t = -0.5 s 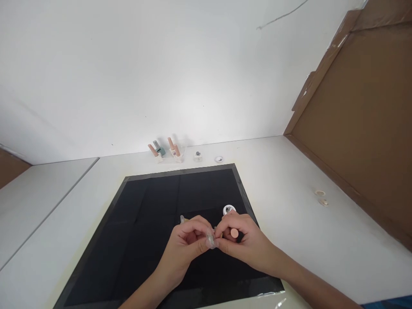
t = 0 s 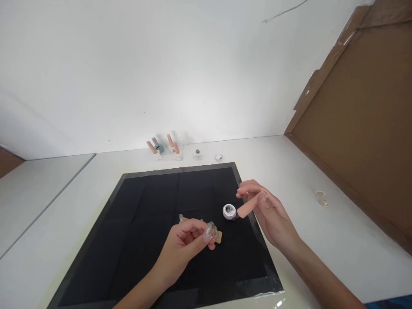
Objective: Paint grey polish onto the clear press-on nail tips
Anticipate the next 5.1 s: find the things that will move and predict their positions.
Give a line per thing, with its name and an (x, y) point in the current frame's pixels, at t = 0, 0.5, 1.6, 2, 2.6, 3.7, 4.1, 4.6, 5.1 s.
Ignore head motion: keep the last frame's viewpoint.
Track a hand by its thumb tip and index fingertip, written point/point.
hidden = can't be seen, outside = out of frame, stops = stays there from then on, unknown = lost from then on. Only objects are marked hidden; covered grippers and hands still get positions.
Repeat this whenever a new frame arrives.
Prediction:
peach-capped polish brush: (249, 206) (237, 205) (236, 213) (234, 217) (237, 212) (241, 194) (236, 196) stops
clear press-on nail tip: (209, 232) (214, 234) (217, 240) (218, 242) (218, 243) (217, 242) (217, 242) (217, 242) (216, 238)
left hand: (211, 232)/(214, 237) (207, 235)/(213, 233) (209, 240)/(216, 238) (210, 242)/(218, 239) (209, 242)/(218, 240) (210, 239)/(215, 239) stops
right hand: (260, 191)/(242, 202) (241, 211)/(235, 205) (232, 209)/(233, 213) (229, 214)/(234, 221) (231, 208)/(238, 219) (239, 191)/(242, 202) (233, 195)/(237, 205) (233, 195)/(236, 205) (234, 190)/(239, 205)

